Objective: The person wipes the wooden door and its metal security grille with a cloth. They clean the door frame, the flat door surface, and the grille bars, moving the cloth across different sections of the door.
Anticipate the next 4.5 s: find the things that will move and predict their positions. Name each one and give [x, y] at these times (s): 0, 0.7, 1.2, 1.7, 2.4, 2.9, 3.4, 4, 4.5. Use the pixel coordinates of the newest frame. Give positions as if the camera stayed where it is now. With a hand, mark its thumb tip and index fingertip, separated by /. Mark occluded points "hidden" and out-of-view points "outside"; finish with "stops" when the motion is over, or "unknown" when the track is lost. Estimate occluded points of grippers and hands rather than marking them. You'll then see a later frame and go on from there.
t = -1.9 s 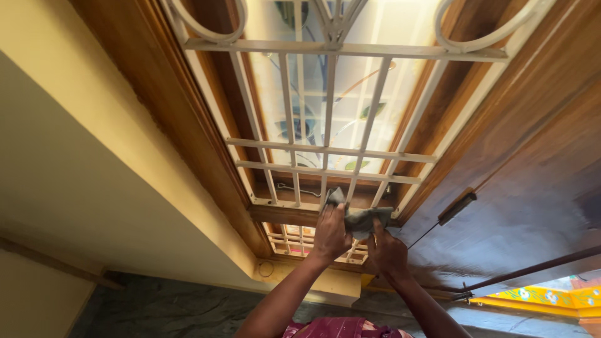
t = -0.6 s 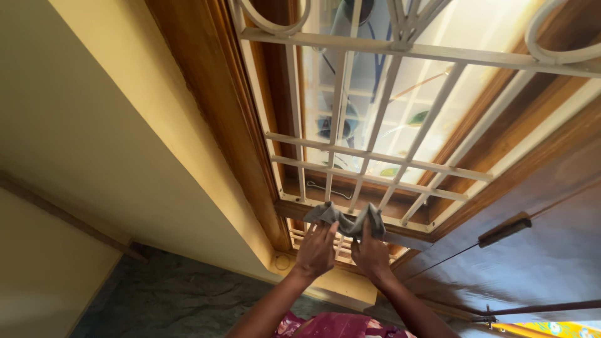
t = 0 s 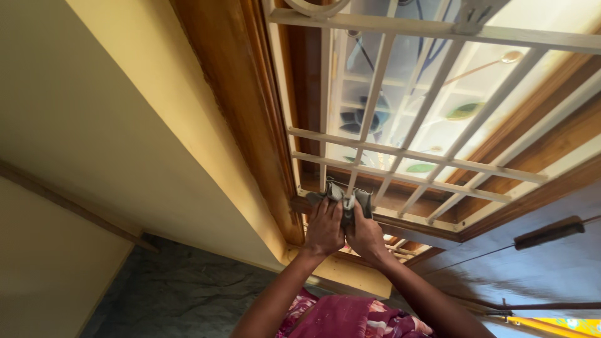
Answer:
grey cleaning cloth: [346, 203] [322, 203] [271, 173] [302, 210] [448, 245] outside outside outside outside
left hand: [339, 226]/[339, 200] [310, 218]/[310, 195] [277, 192]/[265, 167] [301, 237]/[296, 213] [431, 273]/[449, 248] [596, 243]/outside outside [561, 283]/[546, 242] outside
right hand: [349, 227]/[356, 200] [329, 223]/[335, 200] [284, 201]/[283, 187] [317, 229]/[314, 214] [473, 274]/[473, 250] outside outside [542, 230]/[543, 225] outside

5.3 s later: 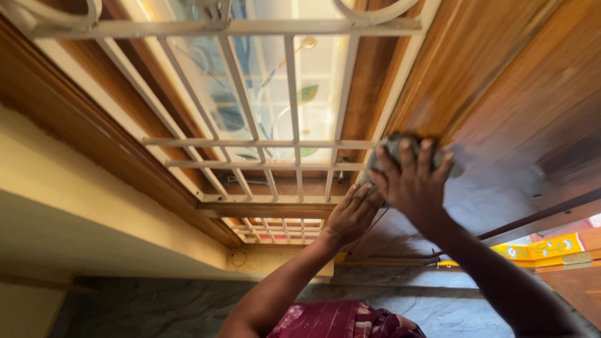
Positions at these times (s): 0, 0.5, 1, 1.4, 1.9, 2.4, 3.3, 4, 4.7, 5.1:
grey cleaning cloth: [399, 160] [325, 219] [217, 227] [157, 210] outside [64, 116] [247, 221] [351, 202] outside [462, 149]
left hand: [375, 209]/[381, 193] [301, 239]/[313, 221] [227, 249]/[221, 231] [187, 218]/[155, 210] [4, 76]/outside [143, 161]/[94, 151] [258, 246]/[249, 226] [349, 238]/[346, 213] [558, 22]/outside [428, 193]/[447, 143]
right hand: [371, 176]/[382, 145] [347, 224]/[342, 206] [246, 226]/[226, 216] [159, 213]/[133, 198] outside [51, 155]/[3, 122] [260, 225]/[241, 213] [351, 210]/[356, 198] outside [473, 139]/[534, 116]

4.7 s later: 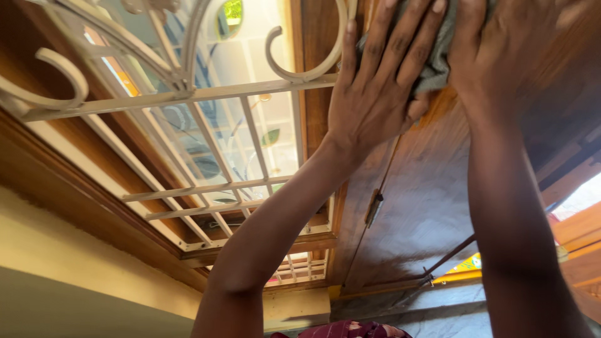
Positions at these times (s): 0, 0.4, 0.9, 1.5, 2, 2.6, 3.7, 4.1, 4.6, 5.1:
grey cleaning cloth: [434, 47] [408, 176] [428, 117] [437, 26] [354, 189] [381, 230] [190, 283] [241, 264] [307, 252] [191, 284]
left hand: [424, 87]/[426, 26] [392, 217]/[396, 173] [383, 164]/[391, 129] [410, 86]/[421, 21] [345, 218]/[340, 203] [370, 256]/[374, 247] [196, 309]/[192, 287] [262, 286]/[244, 265] [296, 278]/[299, 255] [207, 299]/[193, 282]
right hand: [472, 7]/outside [413, 167]/[449, 142] [426, 123]/[476, 86] [431, 45]/outside [349, 205]/[356, 183] [395, 241]/[388, 232] [209, 282]/[186, 276] [267, 262]/[248, 258] [327, 260]/[314, 247] [217, 278]/[193, 276]

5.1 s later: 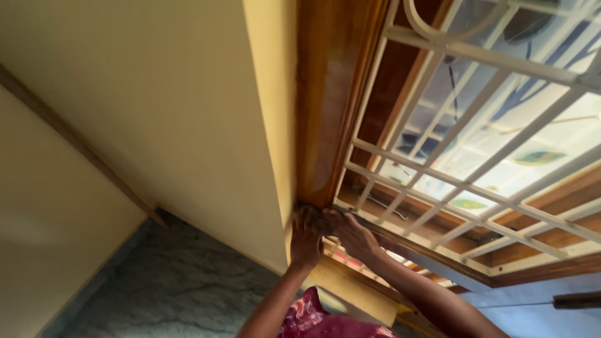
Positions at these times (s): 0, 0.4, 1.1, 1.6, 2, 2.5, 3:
grey cleaning cloth: [319, 220] [305, 167] outside [315, 134] [308, 201] [373, 242] [473, 292]
left hand: [322, 241]/[321, 219] [333, 205]/[305, 174] [339, 31]/outside [334, 186]/[309, 154] [312, 228]/[303, 203] [363, 266]/[360, 244] [456, 321]/[460, 292]
right hand: [344, 232]/[329, 216] [312, 183]/[299, 159] outside [297, 159]/[295, 138] [314, 217]/[302, 197] [390, 263]/[382, 244] [490, 314]/[493, 290]

